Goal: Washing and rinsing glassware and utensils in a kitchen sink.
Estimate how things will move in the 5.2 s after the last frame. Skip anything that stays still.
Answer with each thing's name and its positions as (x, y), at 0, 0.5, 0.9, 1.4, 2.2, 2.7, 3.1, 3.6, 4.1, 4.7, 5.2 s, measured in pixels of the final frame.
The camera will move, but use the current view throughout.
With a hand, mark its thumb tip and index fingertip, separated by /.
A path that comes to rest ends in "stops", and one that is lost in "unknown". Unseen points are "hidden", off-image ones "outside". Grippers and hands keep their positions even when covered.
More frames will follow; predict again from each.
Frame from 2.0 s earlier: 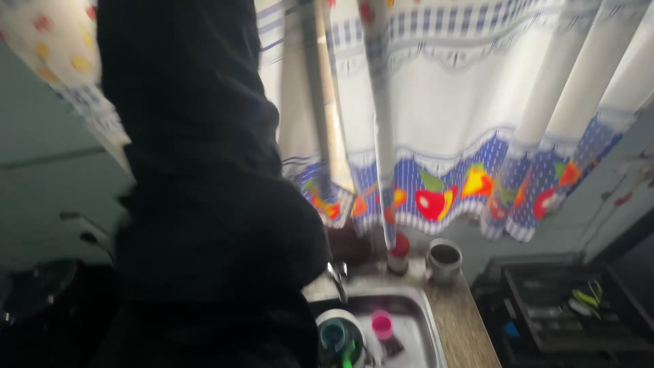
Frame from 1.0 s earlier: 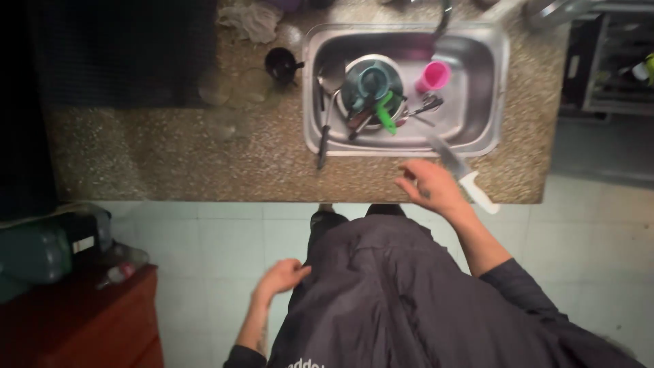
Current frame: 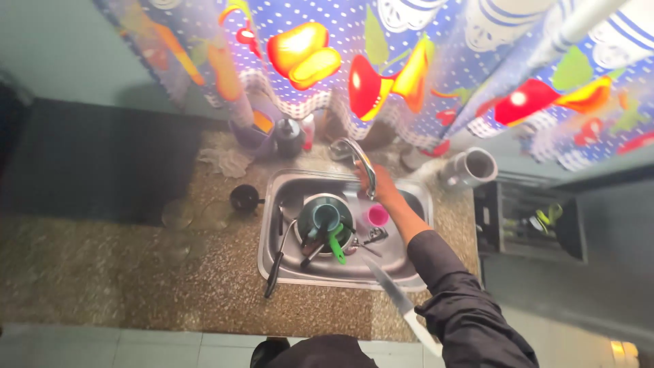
yellow and green sponge: (263, 123) (263, 123) (263, 123) (263, 123) (246, 149) (234, 170) (313, 245) (377, 211) (405, 215) (402, 196) hidden
right hand: (355, 177)/(356, 166) (360, 154)/(362, 152) (364, 235)/(365, 238) (236, 208)/(232, 196) (230, 127)/(230, 121) (237, 170)/(236, 166) (326, 247)/(324, 239) (381, 217)/(386, 207) (399, 216)/(406, 205) (389, 199)/(400, 197) (392, 145)/(393, 132)

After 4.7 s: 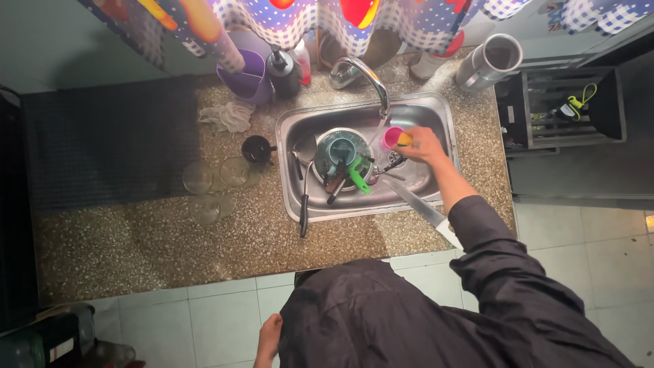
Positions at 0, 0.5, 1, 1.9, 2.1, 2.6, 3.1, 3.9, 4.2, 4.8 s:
yellow and green sponge: (405, 139) hidden hidden (373, 184) (358, 172) (363, 178) (358, 192) (351, 206) (340, 203) (313, 180)
black-handled metal serving spoon: (306, 192) (306, 192) (306, 192) (306, 192) (298, 193) (281, 201) (282, 190) (294, 152) (315, 132) (296, 108)
right hand: (392, 145)/(403, 141) (382, 86)/(382, 71) (385, 70)/(385, 65) (364, 185)/(366, 180) (344, 171)/(353, 180) (351, 178)/(360, 171) (347, 193)/(358, 177) (342, 212)/(345, 193) (330, 210)/(335, 190) (306, 171)/(306, 164)

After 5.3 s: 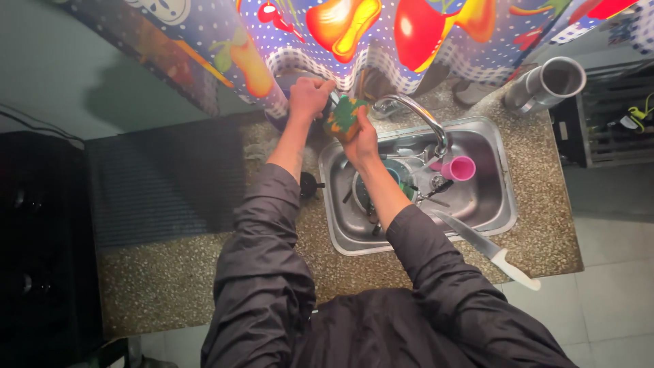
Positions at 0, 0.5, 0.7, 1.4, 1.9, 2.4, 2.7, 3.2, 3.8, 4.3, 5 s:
yellow and green sponge: (345, 117) (344, 115) (340, 114) (340, 111) (340, 110) (341, 109) (345, 114) (404, 187) (427, 132) (436, 162) (416, 192)
clear drinking glass: (276, 257) (276, 257) (276, 257) (276, 257) (276, 257) (276, 257) (276, 257) (276, 257) (276, 257) (276, 257) (408, 216)
left hand: (333, 81)/(329, 87) (330, 81)/(327, 88) (328, 82)/(326, 88) (331, 79)/(326, 85) (333, 79)/(328, 87) (332, 81)/(329, 88) (328, 78)/(324, 86) (367, 180)/(366, 179) (342, 305)/(326, 300) (284, 233)/(250, 239) (405, 200)/(388, 188)
right hand: (365, 106)/(345, 101) (362, 103)/(342, 99) (358, 102)/(340, 97) (359, 101)/(339, 94) (361, 100)/(342, 94) (361, 101)/(341, 94) (365, 106)/(343, 101) (401, 181)/(400, 172) (427, 130)/(433, 116) (428, 156)/(433, 151) (425, 182)/(414, 173)

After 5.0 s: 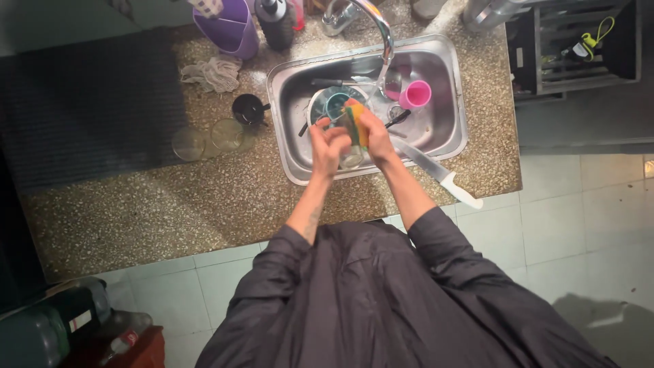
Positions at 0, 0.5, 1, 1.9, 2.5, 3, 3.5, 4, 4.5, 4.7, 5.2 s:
yellow and green sponge: (356, 125) (370, 122) (385, 119) (317, 120) (312, 113) (334, 100) (327, 108) (330, 118) (318, 114) (333, 102) (329, 136)
clear drinking glass: (347, 153) (413, 129) (388, 134) (305, 117) (307, 127) (319, 146) (313, 150) (307, 140) (296, 113) (307, 136) (313, 148)
left hand: (342, 135)/(325, 121) (380, 106)/(388, 115) (360, 105)/(369, 118) (291, 112)/(312, 113) (295, 109)/(313, 117) (322, 120)/(326, 128) (302, 121)/(332, 134) (294, 109)/(330, 118) (297, 103)/(308, 100) (299, 108)/(332, 115) (328, 154)/(325, 121)
right hand: (364, 112)/(353, 102) (404, 110)/(393, 97) (380, 123)/(383, 102) (317, 129)/(323, 98) (309, 118)/(311, 91) (328, 96)/(328, 85) (321, 105)/(319, 96) (321, 121)/(324, 100) (314, 113)/(319, 82) (326, 101)/(328, 79) (316, 143)/(323, 138)

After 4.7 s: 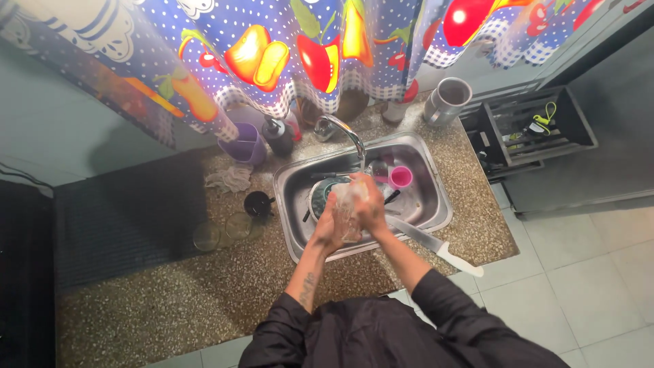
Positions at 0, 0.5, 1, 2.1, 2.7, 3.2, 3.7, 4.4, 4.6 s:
yellow and green sponge: (359, 191) (357, 217) (365, 224) (370, 223) (372, 227) (366, 221) (365, 222) (359, 231) (357, 226)
clear drinking glass: (346, 210) (350, 217) (359, 221) (363, 219) (359, 226) (354, 220) (355, 219) (352, 232) (353, 226)
left hand: (332, 196)/(358, 202) (355, 233)/(352, 206) (351, 235)/(359, 209) (349, 226)/(355, 207) (347, 242)/(350, 219) (346, 239)/(347, 215) (346, 236)/(350, 209) (337, 251)/(343, 228) (339, 236)/(343, 215)
right hand: (353, 190)/(355, 175) (347, 223)/(352, 219) (357, 239)/(354, 227) (359, 238)/(358, 222) (361, 238)/(356, 230) (360, 235)/(356, 226) (357, 233)/(356, 223) (352, 246)/(345, 242) (355, 243)/(347, 228)

